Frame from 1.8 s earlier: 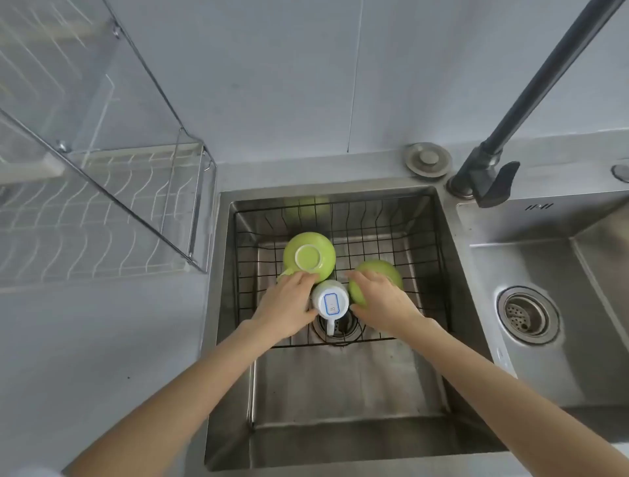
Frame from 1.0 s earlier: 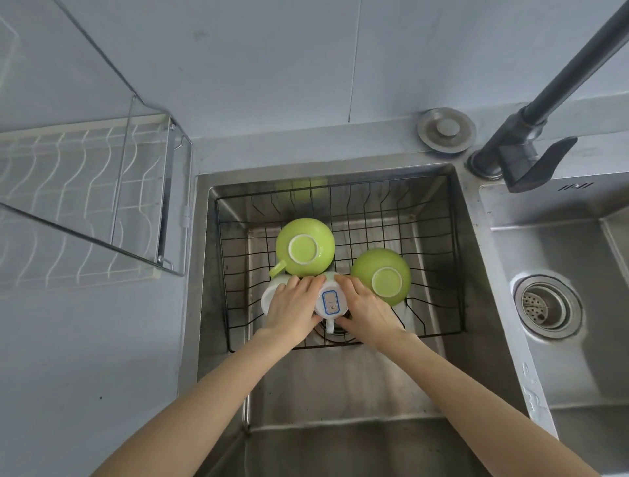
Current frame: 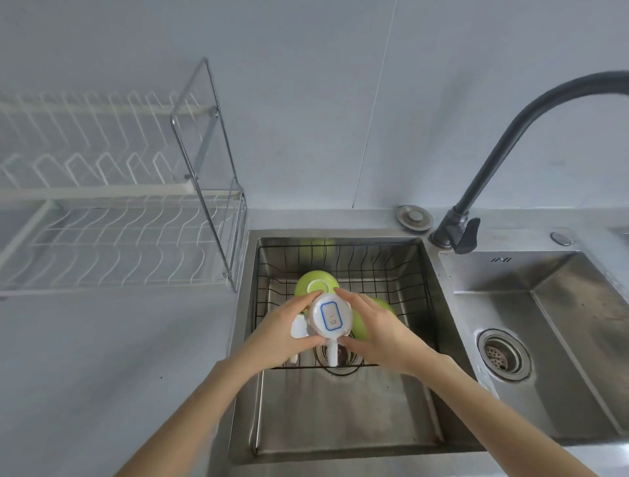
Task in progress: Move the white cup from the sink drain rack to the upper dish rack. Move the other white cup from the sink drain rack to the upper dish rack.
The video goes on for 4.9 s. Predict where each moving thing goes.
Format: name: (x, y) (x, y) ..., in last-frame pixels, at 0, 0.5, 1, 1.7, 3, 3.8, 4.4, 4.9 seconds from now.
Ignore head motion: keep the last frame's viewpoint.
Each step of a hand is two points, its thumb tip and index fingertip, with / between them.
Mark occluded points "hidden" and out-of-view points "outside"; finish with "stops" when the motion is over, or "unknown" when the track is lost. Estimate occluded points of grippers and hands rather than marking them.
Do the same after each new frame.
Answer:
white cup with blue-bordered label: (330, 316) (253, 311) (59, 294) outside (142, 143) stops
left hand: (330, 340)/(324, 288) (244, 339)/(245, 272) (4, 330)/(29, 236) outside (118, 136)/(128, 101) (205, 117)/(203, 27) (299, 236)/(298, 182) (294, 315)/(297, 267)
right hand: (334, 335)/(332, 282) (255, 337)/(258, 255) (82, 308)/(54, 211) outside (132, 125)/(121, 80) (257, 136)/(253, 47) (329, 237)/(323, 186) (331, 309)/(318, 270)

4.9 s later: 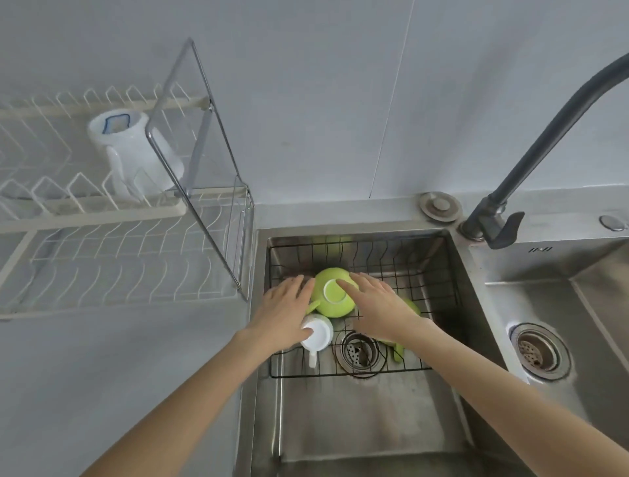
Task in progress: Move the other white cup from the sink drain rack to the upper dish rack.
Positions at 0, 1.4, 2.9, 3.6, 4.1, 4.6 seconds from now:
plain white cup: (316, 332) (319, 329) outside outside (22, 149) (29, 161)
left hand: (313, 328)/(313, 273) (321, 344)/(317, 303) outside outside outside outside/(8, 130)
right hand: (353, 319)/(336, 276) (326, 342)/(316, 298) outside outside outside outside

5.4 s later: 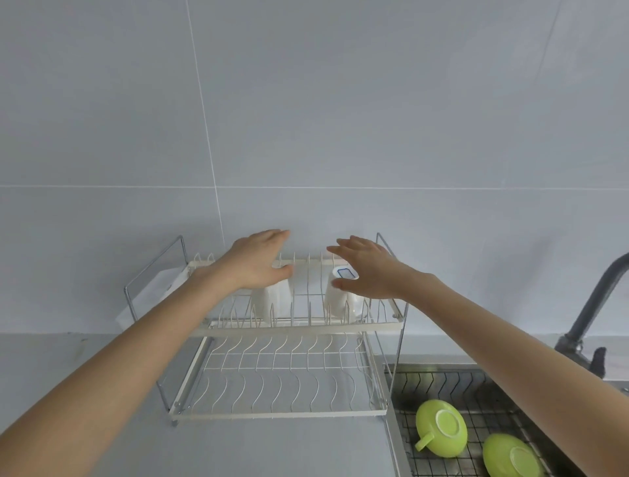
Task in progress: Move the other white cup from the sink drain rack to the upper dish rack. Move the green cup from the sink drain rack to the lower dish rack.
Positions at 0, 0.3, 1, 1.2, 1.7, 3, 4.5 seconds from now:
round green cup: (511, 458) (511, 458) (511, 458) (511, 458) (511, 458) (507, 460) (480, 443)
left hand: (297, 263)/(293, 224) (374, 266)/(365, 224) (506, 317)/(487, 274) (515, 332)/(493, 291) (521, 389)/(491, 354) (513, 457)/(491, 441) outside/(454, 412)
right hand: (333, 278)/(330, 241) (407, 281)/(402, 239) (539, 329)/(523, 289) (545, 342)/(527, 304) (542, 397)/(528, 368) (517, 453)/(519, 437) (492, 469)/(499, 406)

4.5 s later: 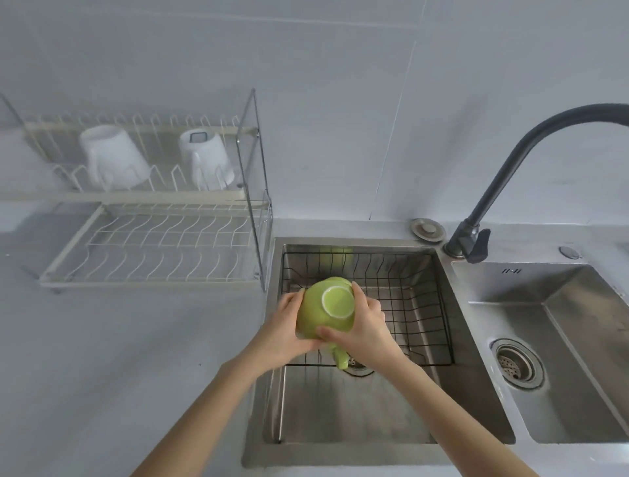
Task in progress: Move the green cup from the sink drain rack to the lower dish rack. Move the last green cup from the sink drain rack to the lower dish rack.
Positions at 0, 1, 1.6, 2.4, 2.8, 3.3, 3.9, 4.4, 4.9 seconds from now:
round green cup: (327, 309) (203, 284) (220, 246) (216, 246) (222, 246) stops
left hand: (332, 341)/(307, 283) (188, 311)/(185, 257) (204, 263)/(206, 226) (190, 261)/(195, 232) (182, 286)/(189, 263) (251, 310)/(257, 283) (329, 304)/(325, 286) (343, 297)/(332, 279) (336, 291)/(323, 277)
right hand: (314, 328)/(350, 279) (174, 298)/(218, 255) (196, 249)/(230, 224) (201, 253)/(229, 221) (208, 295)/(225, 265) (285, 321)/(298, 292) (351, 316)/(360, 292) (350, 309)/(358, 300) (345, 300)/(353, 300)

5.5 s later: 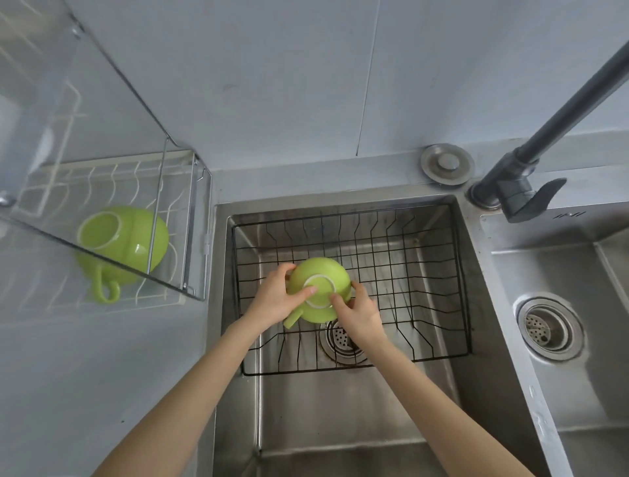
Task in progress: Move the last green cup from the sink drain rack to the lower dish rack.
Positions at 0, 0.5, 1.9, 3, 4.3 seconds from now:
round green cup: (318, 289) (311, 324) (65, 327) (41, 255) (86, 252)
left hand: (315, 289)/(298, 266) (296, 370)/(275, 307) outside outside (34, 283)/(9, 224)
right hand: (332, 294)/(348, 281) (327, 327)/(336, 297) outside/(25, 301) outside/(10, 220) (92, 278)/(110, 222)

